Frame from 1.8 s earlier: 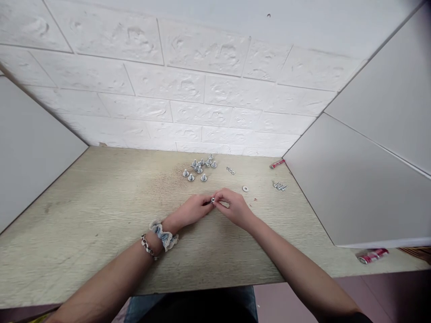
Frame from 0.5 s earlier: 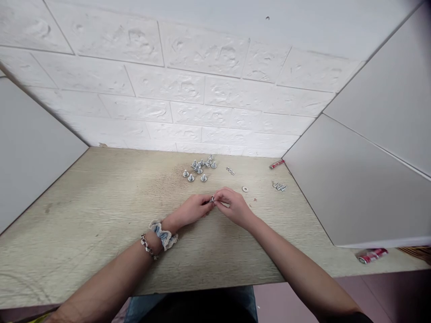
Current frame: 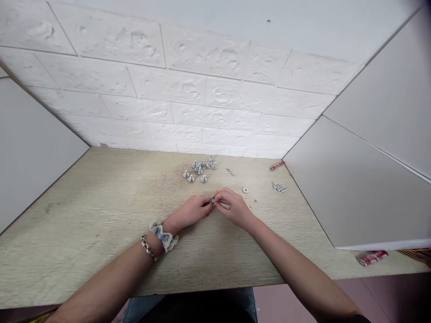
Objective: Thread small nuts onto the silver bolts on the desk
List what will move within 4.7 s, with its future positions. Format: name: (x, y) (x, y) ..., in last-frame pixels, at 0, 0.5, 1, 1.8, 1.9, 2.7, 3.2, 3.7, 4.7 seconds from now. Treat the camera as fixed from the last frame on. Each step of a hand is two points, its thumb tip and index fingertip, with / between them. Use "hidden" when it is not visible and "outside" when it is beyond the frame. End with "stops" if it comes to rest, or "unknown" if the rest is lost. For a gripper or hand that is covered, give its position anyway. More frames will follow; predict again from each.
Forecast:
silver bolt with washer and nut: (213, 201) (212, 201) (213, 202) hidden hidden (208, 191) (212, 202) (213, 207) (210, 201)
left hand: (216, 205)/(215, 212) (215, 204)/(218, 210) (216, 206)/(220, 210) (222, 213)/(219, 220) (222, 214)/(220, 220) (216, 193)/(211, 204) (217, 206)/(218, 210) (221, 210)/(220, 216) (214, 204)/(218, 205)
right hand: (217, 203)/(215, 205) (216, 203)/(214, 207) (215, 205)/(213, 205) (214, 201)/(213, 198) (216, 202)/(209, 196) (221, 201)/(211, 202) (215, 203)/(209, 197) stops

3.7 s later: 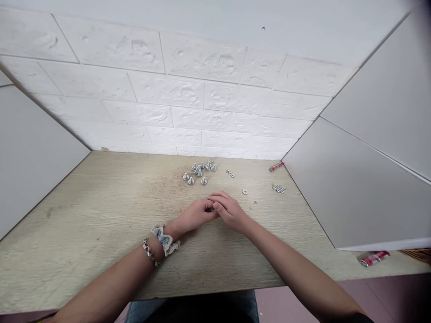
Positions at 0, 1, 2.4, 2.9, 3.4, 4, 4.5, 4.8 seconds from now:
left hand: (222, 212)/(221, 218) (214, 207)/(218, 207) (214, 207)/(219, 204) (216, 209)/(223, 208) (217, 211)/(223, 211) stops
right hand: (213, 204)/(206, 199) (216, 206)/(208, 201) (217, 206)/(210, 201) (215, 206)/(217, 209) stops

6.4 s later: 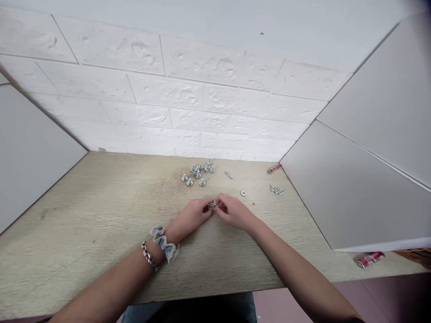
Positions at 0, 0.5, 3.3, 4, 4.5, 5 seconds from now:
silver bolt with washer and nut: (212, 205) (212, 208) (207, 194) (203, 198) (206, 198) (204, 193)
left hand: (214, 209)/(219, 208) (214, 211)/(217, 212) (211, 200)/(211, 203) (208, 203)/(208, 207) (209, 203)/(209, 206) (208, 200)/(209, 197)
right hand: (217, 209)/(216, 208) (215, 206)/(217, 213) (219, 173)/(217, 174) (207, 197)/(206, 200) (207, 195)/(208, 204) (219, 182)/(206, 179)

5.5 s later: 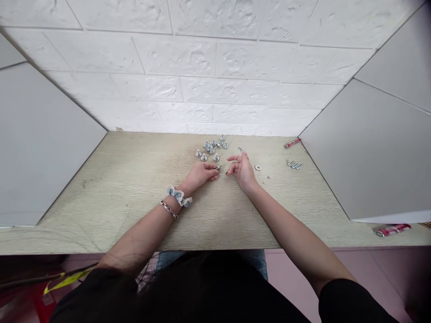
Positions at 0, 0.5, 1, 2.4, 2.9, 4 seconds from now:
left hand: (220, 172)/(220, 172) (220, 173)/(221, 174) (222, 169)/(221, 171) (221, 165)/(217, 155) (219, 163)/(217, 158) (224, 168)/(222, 163)
right hand: (242, 150)/(226, 160) (222, 167)/(218, 164) (221, 166)/(220, 164) (244, 154)/(232, 164) (213, 175)/(212, 155) unknown

